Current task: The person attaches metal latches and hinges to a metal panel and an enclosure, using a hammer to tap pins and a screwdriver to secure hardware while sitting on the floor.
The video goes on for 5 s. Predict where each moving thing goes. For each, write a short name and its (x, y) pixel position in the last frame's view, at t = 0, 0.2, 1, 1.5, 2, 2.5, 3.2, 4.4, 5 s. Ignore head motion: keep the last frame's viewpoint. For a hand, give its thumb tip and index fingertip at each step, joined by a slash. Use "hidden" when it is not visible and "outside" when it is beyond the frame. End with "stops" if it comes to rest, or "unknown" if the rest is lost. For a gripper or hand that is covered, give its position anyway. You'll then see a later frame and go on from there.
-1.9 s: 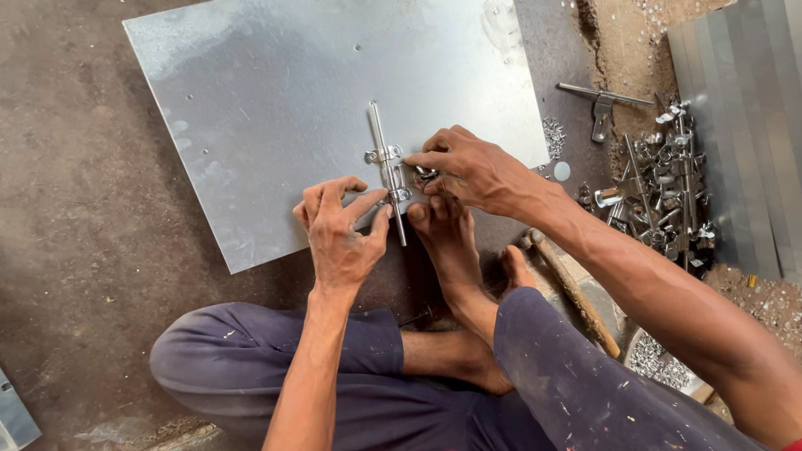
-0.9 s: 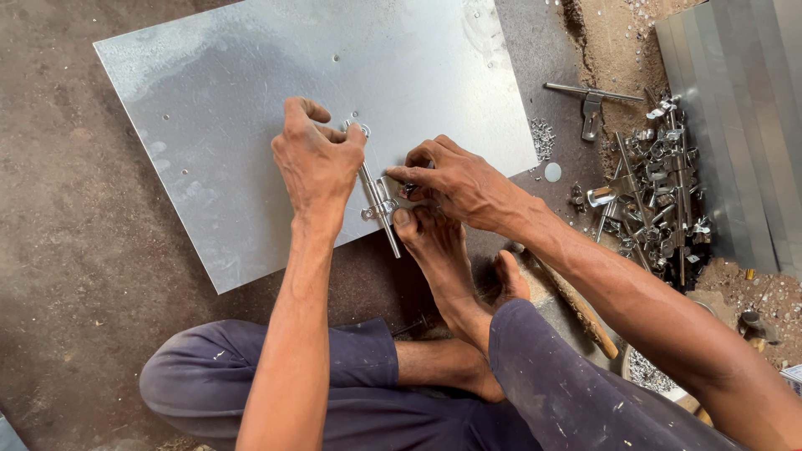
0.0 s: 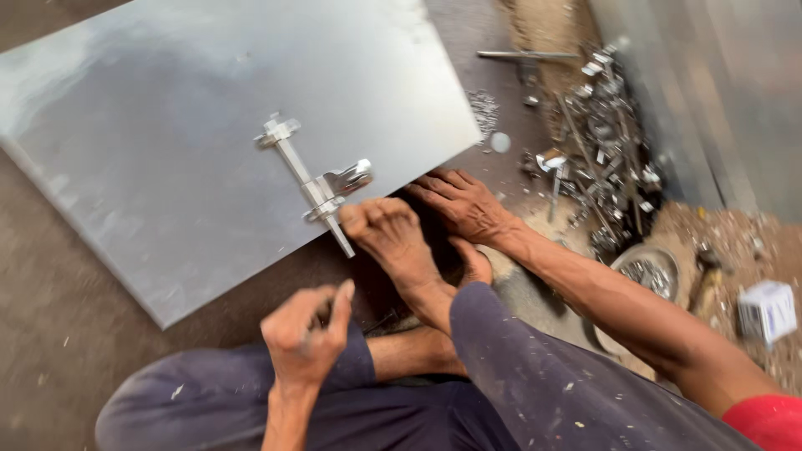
latch bolt rod with red-backed hasp: (311, 185) (311, 185) (302, 197) (303, 196) (301, 191) (304, 193) (310, 198) (292, 212) (304, 201)
small steel bolt guide bracket: (325, 208) (325, 208) (306, 223) (298, 226) (283, 236) (279, 246) stops
small steel bolt guide bracket: (277, 133) (277, 133) (260, 146) (253, 150) (246, 154) (240, 160) (227, 174) (167, 196) (167, 196)
small steel hasp staple: hidden hidden hidden hidden hidden hidden hidden (314, 210) (335, 189)
short red marking pencil: hidden hidden (329, 219) (326, 226) (309, 236) (282, 132) (259, 155) (322, 242) (356, 204)
left hand: (346, 285)/(335, 294) (297, 228)/(265, 209) (315, 215)/(255, 134) (315, 214)/(255, 135) (313, 210)/(256, 135) (314, 218)/(260, 134) (301, 216)/(261, 138) (237, 222)/(246, 218) (345, 205)/(331, 183)
right hand: (439, 207)/(416, 183) (440, 207)/(420, 188) (335, 225)/(326, 206) (330, 233)/(316, 218) (316, 244)/(300, 226) (291, 132)/(287, 122) (266, 160)/(257, 146) (317, 249)/(308, 233) (356, 210)/(351, 191)

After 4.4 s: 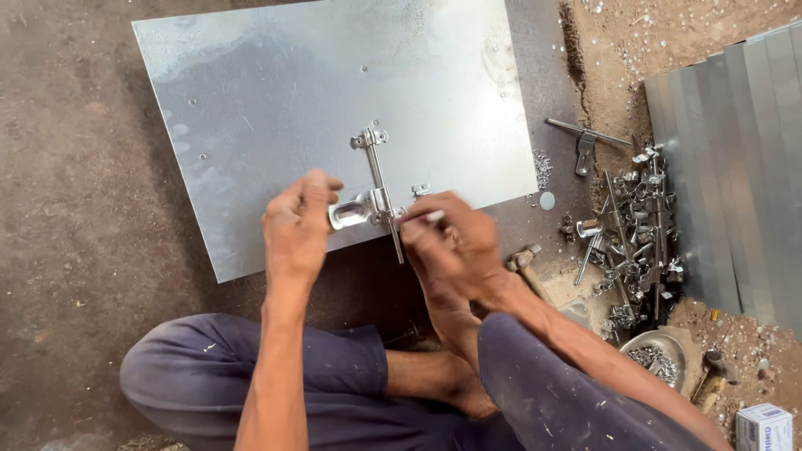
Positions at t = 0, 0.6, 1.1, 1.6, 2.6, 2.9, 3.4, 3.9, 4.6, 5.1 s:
galvanized metal door panel: (341, 115) (341, 115) (341, 115) (341, 115) (366, 91) (367, 101) (354, 104) stops
latch bolt rod with red-backed hasp: (382, 190) (393, 184) (393, 184) (404, 150) (404, 266) (404, 266) (404, 266) (404, 266) hidden hidden
small steel hasp staple: (420, 190) (427, 182) (428, 185) (493, 204) stops
short red marking pencil: (426, 218) (447, 200) (448, 182) (452, 193) (458, 210) stops
wooden-handled ball-peen hammer: (536, 286) (536, 286) (536, 286) (536, 286) (536, 286) (536, 286) (536, 286) (613, 296) (625, 281) (692, 275)
round-headed steel punch: hidden hidden hidden hidden hidden hidden hidden (353, 217) (394, 188) (392, 179)
left hand: (341, 182)/(346, 182) (426, 199)/(422, 176) (421, 197)/(423, 178) (397, 175)/(387, 126) (290, 186)/(319, 215) (321, 215)/(342, 229) (387, 293)/(380, 284) (369, 232)/(368, 214) (393, 192)/(406, 175) (407, 182)/(411, 169)
right hand: (410, 225)/(407, 209) (440, 205)/(443, 187) (441, 188)/(443, 174) (480, 223)/(490, 217) (559, 141)/(552, 157) (537, 167)/(532, 183) (533, 215)/(532, 207) (563, 308)/(569, 305) (541, 290)/(527, 254) (549, 284)/(542, 246)

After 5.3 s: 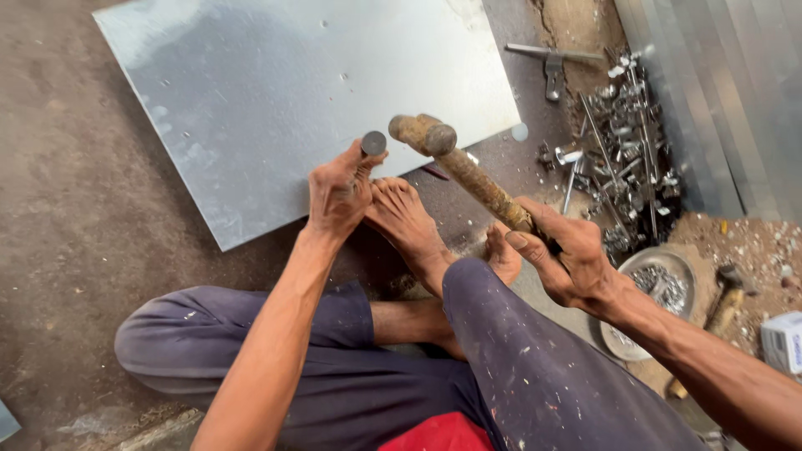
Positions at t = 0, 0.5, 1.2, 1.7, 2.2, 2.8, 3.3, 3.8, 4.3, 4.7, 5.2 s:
galvanized metal door panel: (311, 81) (311, 81) (311, 81) (311, 81) (311, 81) (311, 81) (311, 81) (326, 100) (340, 95) stops
wooden-handled ball-peen hammer: (476, 182) (515, 198) (465, 190) (532, 141) (567, 148) (580, 165) (515, 168) (519, 78) (403, 137) (461, 68) (427, 112)
round-headed steel punch: (370, 152) (374, 155) (357, 164) (405, 109) (407, 117) (416, 131) (415, 129) (169, 194) (286, 85) (339, 88) (349, 90)
left hand: (377, 153)/(380, 140) (381, 155)/(380, 143) (353, 157)/(358, 143) (410, 115)/(411, 105) (414, 124)/(412, 115) (420, 136)/(423, 126) (411, 127)/(416, 114) (175, 184)/(164, 179) (299, 86)/(294, 76) (349, 97)/(342, 89) (355, 95)/(352, 93)
right hand: (516, 236)/(510, 212) (518, 239)/(504, 221) (495, 239)/(488, 210) (540, 218)/(534, 192) (536, 215)/(531, 210) (574, 240)/(575, 205) (527, 223)/(520, 214) (511, 140)/(532, 130) (442, 192)/(445, 161) (497, 159)/(497, 153) (478, 172)/(475, 153)

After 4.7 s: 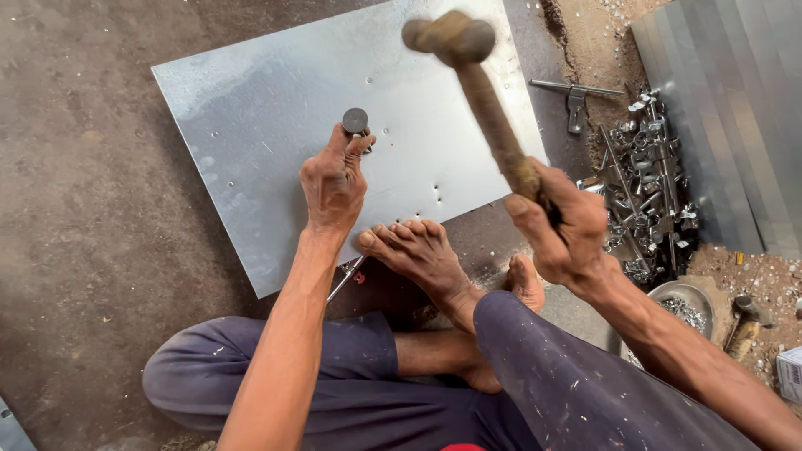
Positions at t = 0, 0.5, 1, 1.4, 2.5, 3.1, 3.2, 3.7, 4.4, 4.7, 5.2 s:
galvanized metal door panel: (351, 132) (351, 132) (351, 132) (351, 132) (364, 80) (327, 87) stops
small steel bolt guide bracket: hidden hidden hidden hidden (341, 243) (293, 265) (288, 268) (241, 289) (381, 216) (382, 221) (407, 223)
wooden-handled ball-peen hammer: (495, 125) (455, 164) (507, 143) (465, 156) (530, 266) stops
round-headed steel punch: (357, 128) (367, 130) (381, 118) (389, 121) hidden (387, 301) stops
left hand: (367, 137)/(360, 130) (373, 136)/(369, 133) (388, 124)/(384, 120) (395, 127)/(391, 124) (360, 253)/(325, 222) (330, 289)/(319, 260) (321, 284)/(314, 260) (255, 304)/(243, 291) (390, 245)/(381, 220) (389, 246)/(385, 224) (398, 237)/(397, 216)
right hand: (518, 204)/(515, 196) (498, 215)/(493, 195) (525, 212)/(524, 178) (502, 211)/(498, 193) (501, 191)/(495, 166) (525, 180)/(528, 172) (522, 177)/(526, 167) (488, 176)/(485, 170) (402, 235)/(397, 228) (405, 236)/(401, 225) (414, 214)/(410, 201)

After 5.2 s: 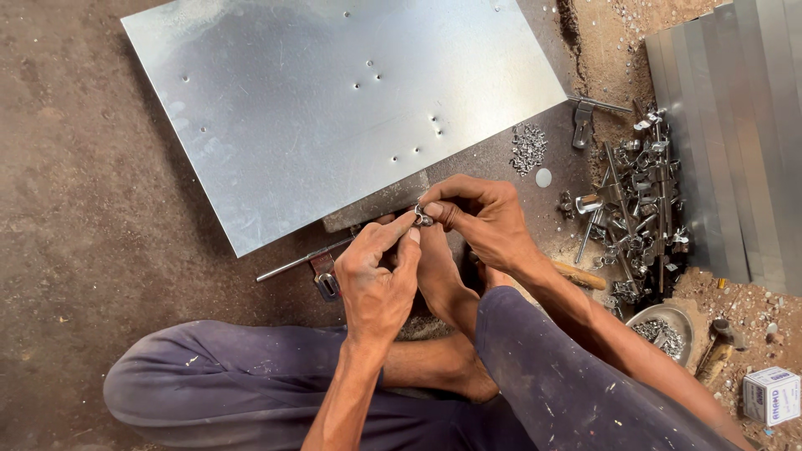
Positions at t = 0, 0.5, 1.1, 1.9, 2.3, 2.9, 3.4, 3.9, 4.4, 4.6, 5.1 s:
galvanized metal door panel: (341, 78) (341, 78) (350, 51) (365, 105) (335, 107) (288, 63) (279, 83) (246, 95) (230, 95) (232, 86) (242, 86)
small steel bolt guide bracket: (422, 215) (411, 153) (407, 133) hidden hidden hidden hidden hidden hidden hidden hidden
wooden-handled ball-peen hammer: (564, 271) (564, 271) (564, 271) (564, 271) (564, 271) (564, 271) (564, 271) (564, 271) (527, 251) (499, 219) (444, 148)
gray metal anvil block: (376, 202) (376, 202) (376, 202) hidden hidden (382, 181) (383, 167) stops
left hand: (413, 230)/(413, 208) (395, 155)/(391, 148) (349, 217)/(350, 213) (415, 201)/(399, 176) (385, 178)/(380, 169) (295, 116)/(319, 116) (328, 166)/(327, 170) (352, 196)/(345, 191) (348, 195)/(338, 182) (351, 192)/(339, 180) (354, 189)/(314, 167)
right hand: (429, 207)/(424, 194) (428, 145)/(430, 136) (417, 183)/(402, 138) (434, 129)/(451, 132) (437, 166)/(415, 173) (372, 216)/(383, 131) (439, 126)/(431, 111) (446, 140)/(450, 134) (553, 269)/(562, 251) (532, 265)/(526, 248) (492, 211)/(492, 227)

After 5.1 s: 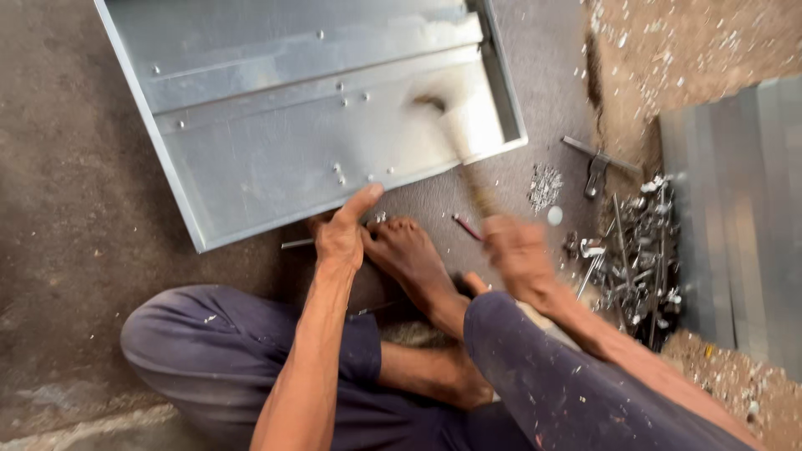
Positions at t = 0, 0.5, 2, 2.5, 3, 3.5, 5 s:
galvanized metal door panel: (301, 81) (293, 74) (364, 57) (383, 69) (393, 52) stops
small steel hasp staple: (505, 227) (505, 227) (505, 227) (505, 227) (505, 224) (504, 221) (451, 227)
wooden-handled ball-peen hammer: (464, 163) hidden (659, 246) (468, 199) (509, 217) stops
left hand: (374, 192)/(341, 168) (371, 191)/(335, 167) (381, 182)/(336, 154) (388, 182)/(351, 158) (514, 251)/(527, 244) (501, 229)/(504, 217) (446, 236)/(448, 236)
right hand: (497, 232)/(494, 249) (479, 235)/(479, 255) (526, 245)/(521, 252) (497, 243)/(498, 255) (555, 237)/(563, 232) (563, 191)/(569, 178) (484, 223)/(477, 218)

